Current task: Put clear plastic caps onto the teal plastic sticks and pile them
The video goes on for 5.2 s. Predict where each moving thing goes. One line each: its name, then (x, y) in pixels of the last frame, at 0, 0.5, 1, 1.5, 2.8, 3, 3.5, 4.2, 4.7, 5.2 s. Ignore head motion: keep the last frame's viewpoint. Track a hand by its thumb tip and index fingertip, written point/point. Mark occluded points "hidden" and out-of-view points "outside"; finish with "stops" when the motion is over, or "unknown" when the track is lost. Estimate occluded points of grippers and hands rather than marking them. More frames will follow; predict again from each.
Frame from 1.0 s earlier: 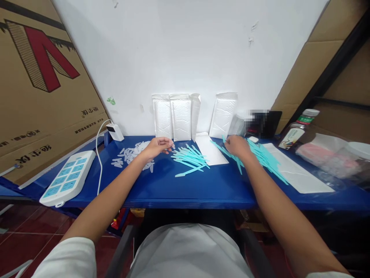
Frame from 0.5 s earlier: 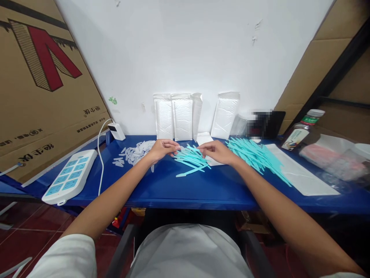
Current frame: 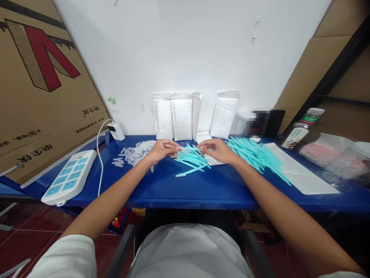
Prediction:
teal plastic stick: (198, 148) (190, 153) hidden hidden hidden hidden hidden hidden hidden hidden
teal plastic stick: hidden hidden hidden hidden (206, 142) (205, 142) (201, 144) (200, 144) stops
clear plastic cap: hidden hidden hidden hidden (171, 146) (173, 148) (171, 148) (173, 148) (178, 146) (179, 145)
left hand: (181, 148)/(179, 148) (186, 152)/(182, 151) (177, 141)/(174, 138) (162, 145)/(161, 142) (169, 145)/(171, 143) (174, 149)/(174, 150) (172, 151)/(171, 151) (174, 148)/(172, 150) (182, 146)/(180, 148) (181, 146)/(180, 146)
right hand: (198, 150)/(195, 149) (194, 153)/(191, 152) (208, 139)/(207, 141) (224, 152)/(226, 151) (210, 143)/(211, 145) (209, 143)/(210, 146) (205, 146)/(208, 147) (204, 146)/(208, 148) (202, 147)/(205, 150) (202, 146)/(205, 149)

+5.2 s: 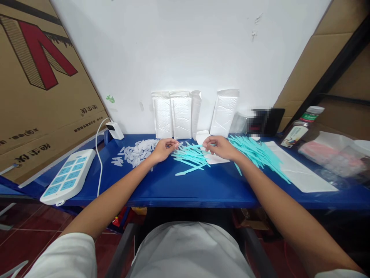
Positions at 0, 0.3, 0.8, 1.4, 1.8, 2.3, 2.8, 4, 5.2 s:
teal plastic stick: (201, 145) (202, 142) (202, 141) (194, 145) (193, 146) hidden hidden hidden hidden
teal plastic stick: hidden hidden hidden hidden hidden hidden hidden (201, 142) (193, 150)
clear plastic cap: hidden hidden hidden hidden hidden hidden (165, 142) (174, 140) (184, 150)
left hand: (181, 144)/(179, 145) (181, 145)/(180, 146) (181, 145)/(180, 145) (184, 149)/(182, 148) (183, 145)/(182, 144) (161, 145)/(161, 143) (165, 144)/(165, 144) (176, 142)/(176, 137) (186, 151)/(182, 149)
right hand: (202, 145)/(205, 148) (203, 142)/(203, 141) (204, 141)/(204, 142) (200, 143)/(201, 147) (199, 145)/(199, 148) (219, 148)/(224, 147) (225, 147)/(226, 147) (204, 143)/(203, 144) (194, 152)/(192, 152)

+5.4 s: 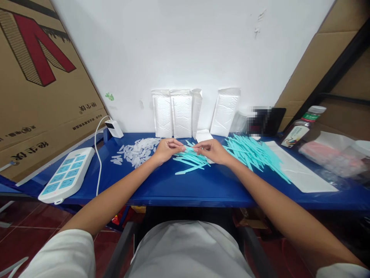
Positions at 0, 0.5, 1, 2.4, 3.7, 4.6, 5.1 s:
clear plastic cap: hidden hidden (162, 143) (180, 141) hidden hidden hidden
teal plastic stick: hidden hidden hidden hidden hidden (223, 136) (215, 137)
left hand: (187, 148)/(184, 147) (161, 143)/(161, 141) (163, 147)/(162, 148) (180, 143)/(176, 143) (161, 143)/(160, 139) (157, 141)/(160, 140) (162, 144)/(161, 145)
right hand: (193, 150)/(191, 151) (222, 147)/(226, 148) (226, 153)/(231, 151) (202, 143)/(205, 148) (218, 135)/(218, 137) (222, 135)/(222, 136) (214, 137)/(213, 139)

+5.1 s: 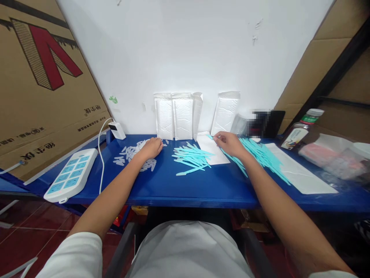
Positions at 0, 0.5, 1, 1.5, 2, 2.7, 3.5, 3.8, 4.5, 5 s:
teal plastic stick: (216, 139) (202, 145) (194, 149) (194, 150) hidden hidden hidden hidden hidden hidden
clear plastic cap: (162, 143) (180, 143) (183, 148) (184, 149) hidden hidden hidden hidden hidden hidden
teal plastic stick: hidden hidden hidden hidden hidden hidden (210, 139) (205, 143) (195, 150) (194, 151)
clear plastic cap: hidden hidden hidden hidden hidden (162, 144) (172, 140) (177, 144) (184, 150) (186, 150)
left hand: (163, 145)/(162, 147) (181, 145)/(181, 146) (185, 148)/(184, 150) (186, 150)/(185, 151) (178, 140)/(179, 138) (165, 146)/(163, 146) (174, 141)/(174, 138) (180, 144)/(176, 144) (186, 150)/(184, 149) (189, 151)/(187, 150)
right hand: (214, 139)/(214, 141) (204, 147)/(204, 146) (200, 151)/(199, 150) (199, 153)/(198, 152) (200, 146)/(197, 141) (222, 150)/(224, 151) (209, 140)/(209, 139) (205, 143)/(204, 144) (199, 153)/(196, 151) (194, 153)/(192, 153)

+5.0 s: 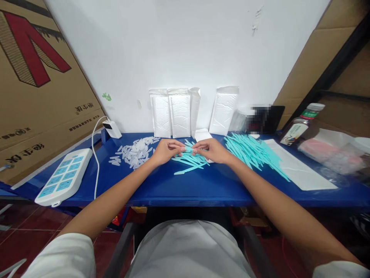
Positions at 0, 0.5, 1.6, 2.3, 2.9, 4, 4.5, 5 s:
teal plastic stick: hidden hidden (220, 140) (197, 145) (192, 147) (190, 149) hidden hidden
clear plastic cap: hidden hidden (169, 140) (178, 144) (179, 145) (183, 148) hidden hidden
left hand: (186, 149)/(185, 148) (161, 147)/(158, 145) (172, 139)/(168, 139) (179, 147)/(179, 144) (181, 147)/(179, 146) (185, 150)/(183, 148) (181, 148)/(179, 146) (163, 142)/(162, 136)
right hand: (192, 151)/(189, 151) (221, 143)/(224, 143) (223, 144)/(225, 148) (199, 144)/(203, 146) (197, 147)/(201, 148) (191, 150)/(195, 149) (202, 137)/(209, 139) (207, 136)/(205, 141)

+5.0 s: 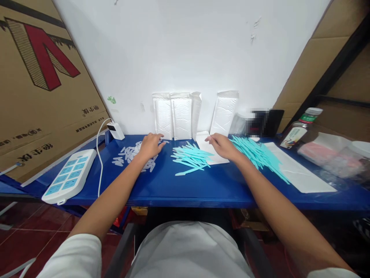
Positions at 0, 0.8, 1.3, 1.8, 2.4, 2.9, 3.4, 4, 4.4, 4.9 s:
teal plastic stick: (212, 141) (210, 140) (207, 141) (205, 143) (194, 150) (192, 148) hidden hidden hidden hidden
clear plastic cap: hidden (167, 143) (168, 142) (177, 142) (183, 148) (185, 147) hidden hidden hidden hidden
teal plastic stick: hidden hidden hidden hidden hidden hidden hidden hidden (226, 142) (210, 141)
clear plastic cap: hidden hidden hidden hidden hidden hidden hidden hidden (159, 141) (173, 142)
left hand: (165, 143)/(164, 137) (165, 147)/(170, 144) (167, 143)/(168, 145) (178, 144)/(180, 143) (184, 150)/(183, 148) (186, 149)/(184, 142) (158, 143)/(158, 140) (158, 147)/(161, 144) (157, 148)/(160, 144) (176, 142)/(174, 141)
right hand: (208, 138)/(206, 143) (210, 142)/(205, 139) (207, 142)/(205, 141) (205, 143)/(203, 143) (197, 151)/(199, 152) (195, 149)/(194, 149) (220, 142)/(223, 140) unknown

